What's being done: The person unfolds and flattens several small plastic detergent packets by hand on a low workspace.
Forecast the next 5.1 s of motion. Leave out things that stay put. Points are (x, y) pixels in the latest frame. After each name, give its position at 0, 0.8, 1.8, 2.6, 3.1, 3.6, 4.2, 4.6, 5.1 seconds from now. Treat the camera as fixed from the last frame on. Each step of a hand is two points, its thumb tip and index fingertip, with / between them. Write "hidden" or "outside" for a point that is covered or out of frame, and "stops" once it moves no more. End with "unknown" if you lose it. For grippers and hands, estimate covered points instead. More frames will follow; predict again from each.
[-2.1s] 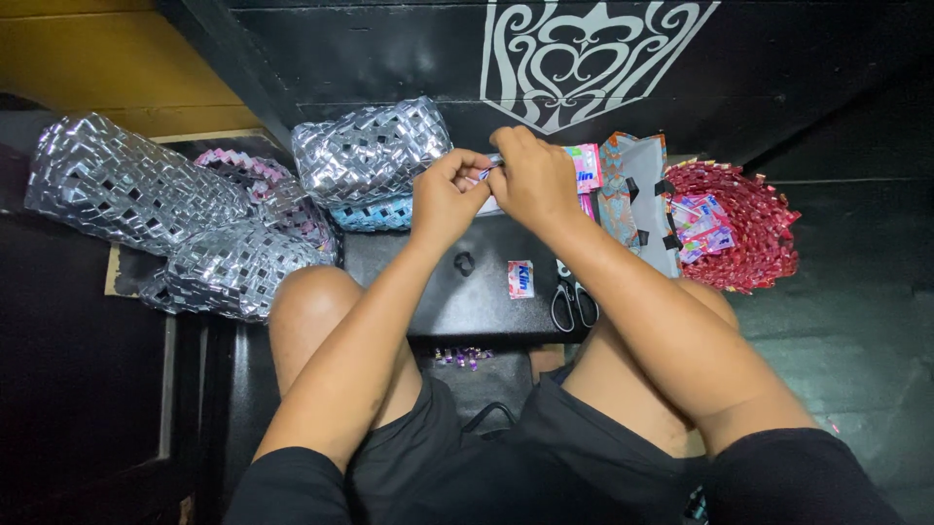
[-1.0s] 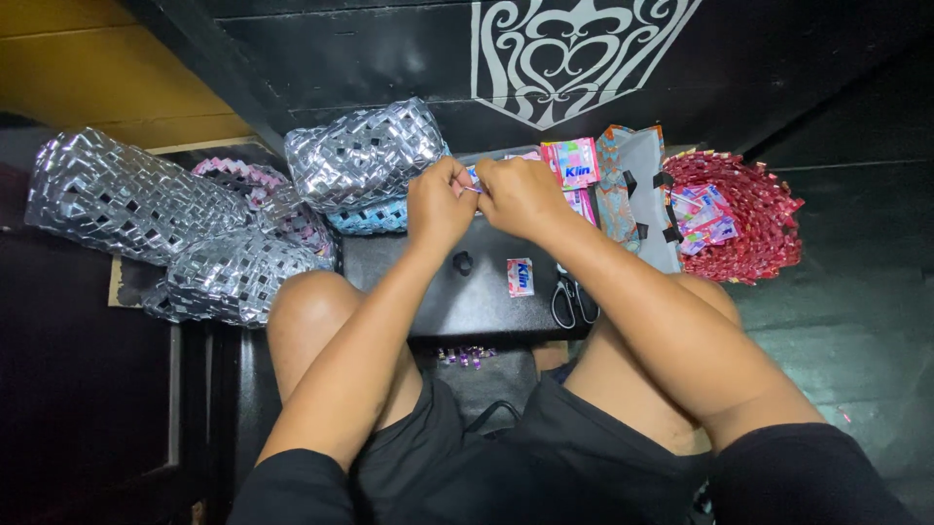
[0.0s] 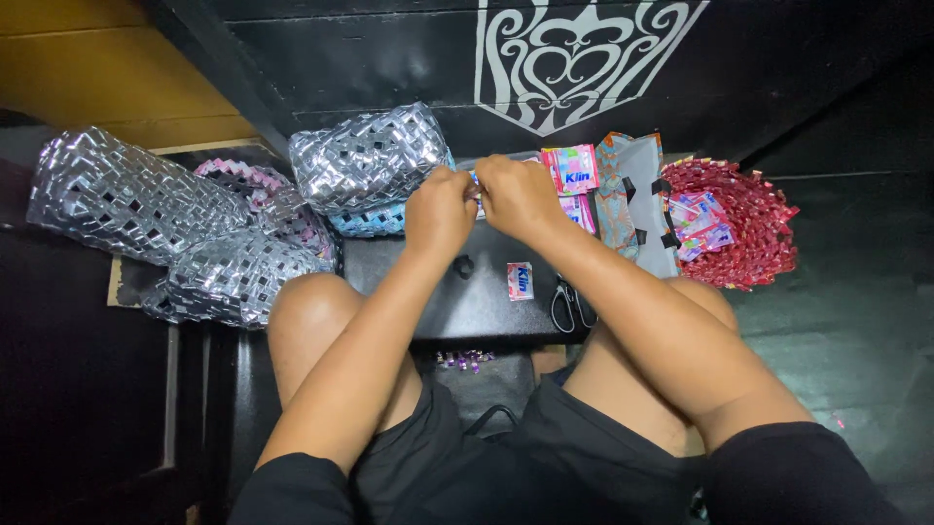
small Klin packet with silver foil lining: (474, 191) (461, 179) (481, 184) (485, 187) (484, 185) (485, 194) (482, 179) stops
left hand: (466, 201)/(467, 196) (447, 186)/(444, 182) (463, 192)/(472, 188) (478, 199)/(471, 177) (464, 192)/(470, 191) (471, 196)/(476, 177) (460, 173)/(477, 163) (477, 169)/(478, 172) (478, 170)/(471, 179)
right hand: (487, 190)/(485, 187) (480, 204)/(478, 198) (494, 176)/(482, 175) (506, 175)/(502, 175) (500, 176)/(490, 176) (506, 180)/(492, 178) (504, 176)/(492, 174) (505, 175)/(499, 164) (494, 185)/(498, 177)

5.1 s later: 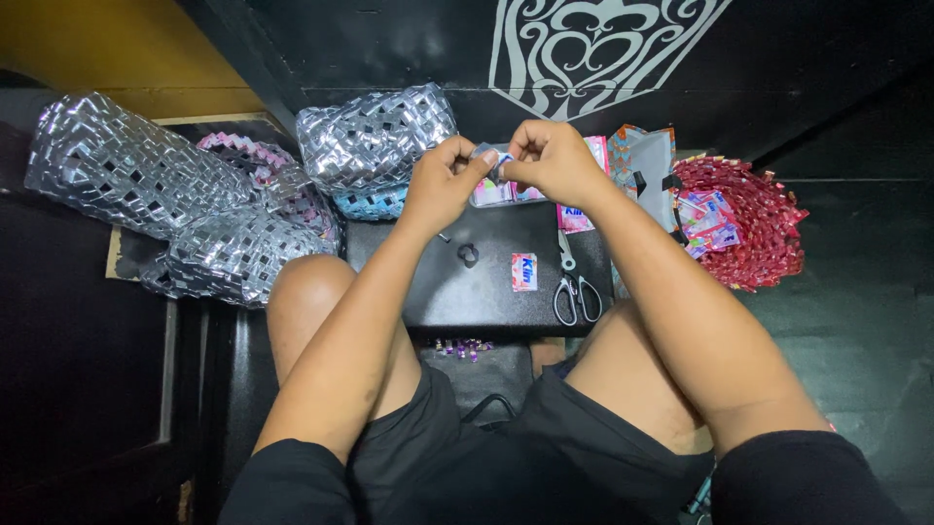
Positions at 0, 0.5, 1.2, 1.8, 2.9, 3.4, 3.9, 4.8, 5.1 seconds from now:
small Klin packet with silver foil lining: (496, 160) (509, 145) (498, 170) (493, 163) (484, 156) (494, 156) (490, 156) (496, 157) (493, 166)
left hand: (490, 155)/(482, 164) (507, 177)/(478, 130) (486, 174)/(487, 168) (494, 172)/(480, 163) (459, 160)/(481, 137) (487, 165)/(489, 151) (472, 163)/(484, 141) (475, 161)/(476, 143) (471, 157)/(467, 143)
right hand: (505, 171)/(509, 163) (528, 154)/(540, 163) (506, 180)/(514, 172) (509, 170)/(518, 168) (492, 164)/(491, 166) (486, 165)/(488, 175) (488, 164)/(495, 177) (503, 174)/(494, 148) (507, 179)/(499, 160)

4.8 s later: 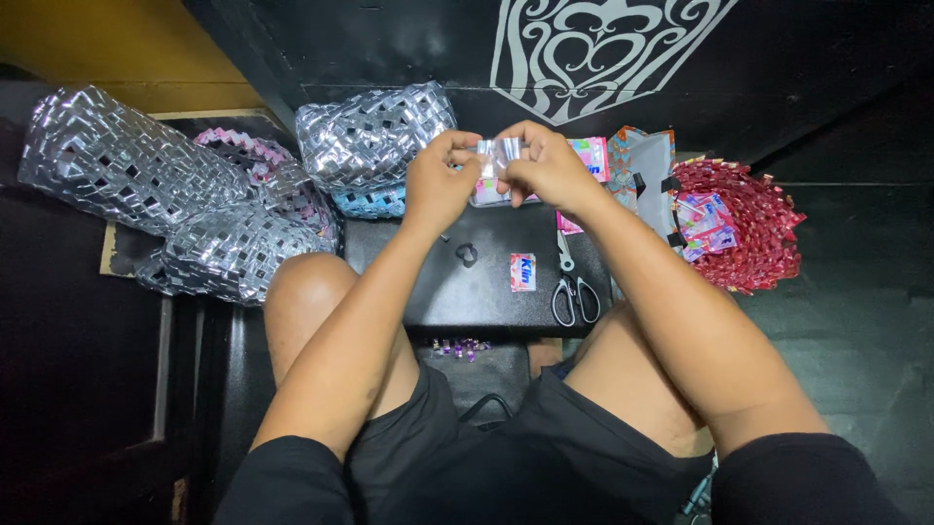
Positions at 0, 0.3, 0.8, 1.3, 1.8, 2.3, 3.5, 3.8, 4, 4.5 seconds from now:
small Klin packet with silver foil lining: (496, 157) (493, 166) (497, 224) (500, 228) (504, 238) (497, 253) (470, 233) stops
small pink Klin packet: (522, 271) (522, 271) (522, 271) (522, 271) (522, 271) (522, 271) (522, 271) (520, 271) (519, 258) (506, 239)
left hand: (475, 161)/(477, 143) (472, 157)/(468, 143) (467, 152)/(466, 139) (465, 155)/(467, 143) (452, 146)/(452, 134) (446, 143)/(446, 130) (237, 107)/(281, 99) (265, 103)/(307, 96) (270, 100)/(313, 96) (479, 246)/(479, 214)
right hand: (504, 174)/(495, 148) (507, 179)/(500, 161) (508, 221)/(504, 210) (513, 222)/(509, 214) (514, 230)/(514, 228) (511, 243)/(507, 245) (517, 283)/(525, 247) (530, 274)/(524, 259) (533, 259)/(523, 250) (510, 246)/(511, 237)

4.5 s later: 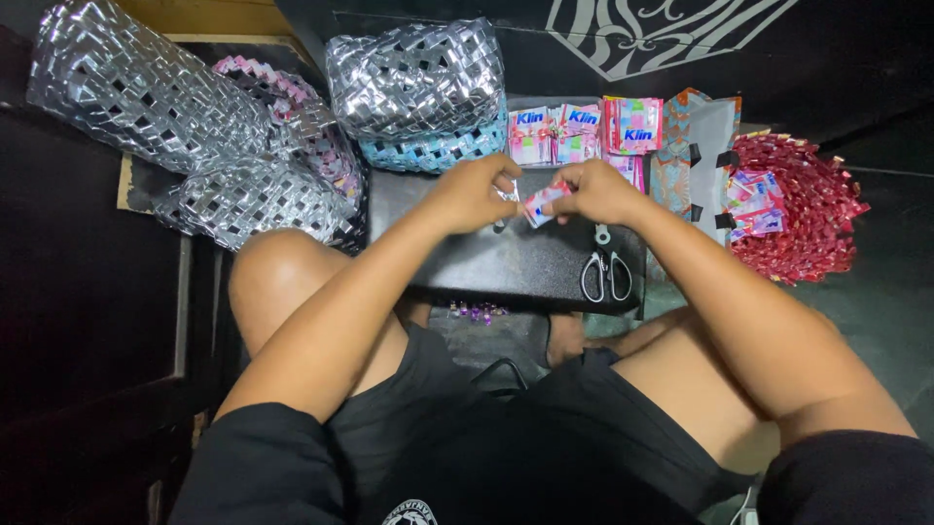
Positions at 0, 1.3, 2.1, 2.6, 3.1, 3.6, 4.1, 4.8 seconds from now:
small pink Klin packet: (546, 204) (500, 79) (545, 110) (567, 123) (600, 161) (563, 230) stops
small pink Klin packet: hidden hidden hidden (549, 152) (532, 133) (539, 159) (551, 176) (553, 178)
left hand: (518, 210)/(520, 175) (492, 106)/(463, 129) (537, 138)/(545, 137) (562, 144)/(526, 174) (530, 143)/(525, 149) (538, 161)/(517, 172) (556, 175)/(526, 188) (551, 159)/(551, 172)
right hand: (548, 212)/(549, 203) (506, 77)/(506, 75) (554, 106)/(557, 90) (571, 117)/(584, 111) (609, 146)/(600, 134) (590, 209)/(581, 180) (563, 173)/(553, 157) (572, 169)/(574, 166)

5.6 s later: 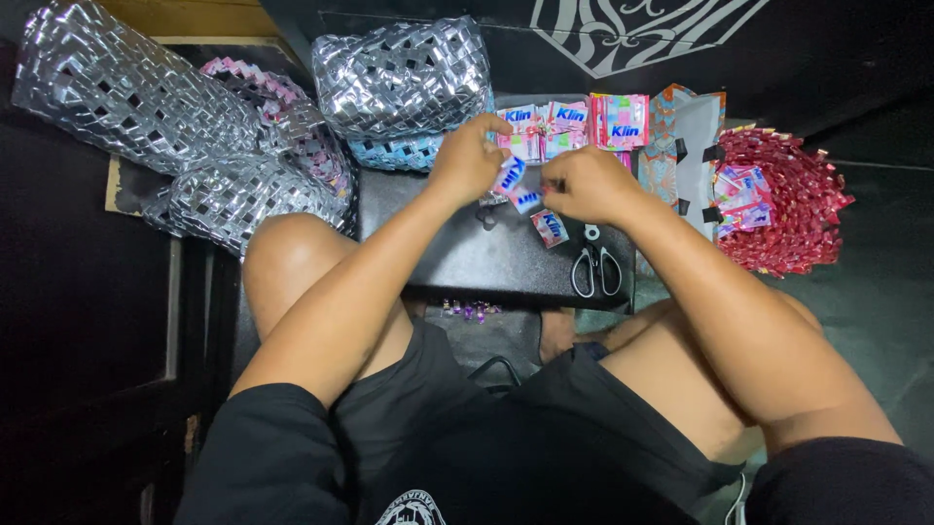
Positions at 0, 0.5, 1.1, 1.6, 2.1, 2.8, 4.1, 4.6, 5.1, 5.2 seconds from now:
small pink Klin packet: (527, 198) (544, 221) (526, 236) stops
small Klin packet with silver foil lining: (508, 175) (515, 182) (527, 154) (530, 116) (530, 143) (557, 143) (542, 136) (538, 121) (539, 98) (540, 96)
left hand: (503, 154)/(511, 134) (521, 169)/(521, 153) (530, 147)/(529, 139) (524, 92)/(513, 100) (542, 152)/(551, 118) (536, 157)/(536, 153) (532, 118)/(529, 131) (523, 113)/(500, 118) (535, 119)/(524, 92) (544, 120)/(526, 95)
right hand: (544, 197)/(554, 193) (565, 228)/(568, 225) (534, 174)/(523, 162) (518, 127)/(511, 127) (535, 159)/(525, 160) (578, 159)/(564, 151) (547, 121)/(545, 134) (541, 113)/(555, 136) (540, 99)/(551, 108) (540, 94)/(549, 113)

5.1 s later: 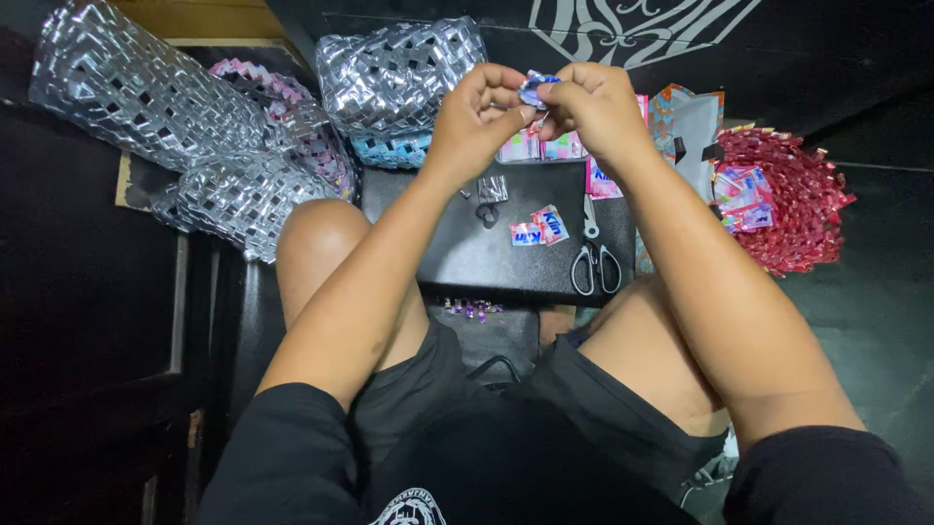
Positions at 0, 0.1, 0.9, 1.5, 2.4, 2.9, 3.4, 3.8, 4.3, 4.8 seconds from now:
small Klin packet with silver foil lining: (536, 92) (536, 90) (519, 94) (507, 112) (526, 117) (540, 134) (531, 139) (541, 133) (525, 140) (549, 110)
left hand: (531, 113)/(520, 86) (540, 113)/(522, 89) (502, 97)/(496, 94) (488, 106)/(478, 119) (526, 113)/(513, 109) (539, 126)/(534, 141) (524, 104)/(520, 146) (544, 147)/(533, 144) (525, 129)/(523, 134) (538, 134)/(534, 99)
right hand: (537, 94)/(548, 102) (537, 89)/(545, 107) (521, 98)/(533, 124) (514, 129)/(535, 133) (552, 118)/(552, 109) (545, 125)/(550, 133) (557, 139)/(543, 125) (544, 140)/(553, 114) (541, 134)/(533, 122) (569, 105)/(546, 88)

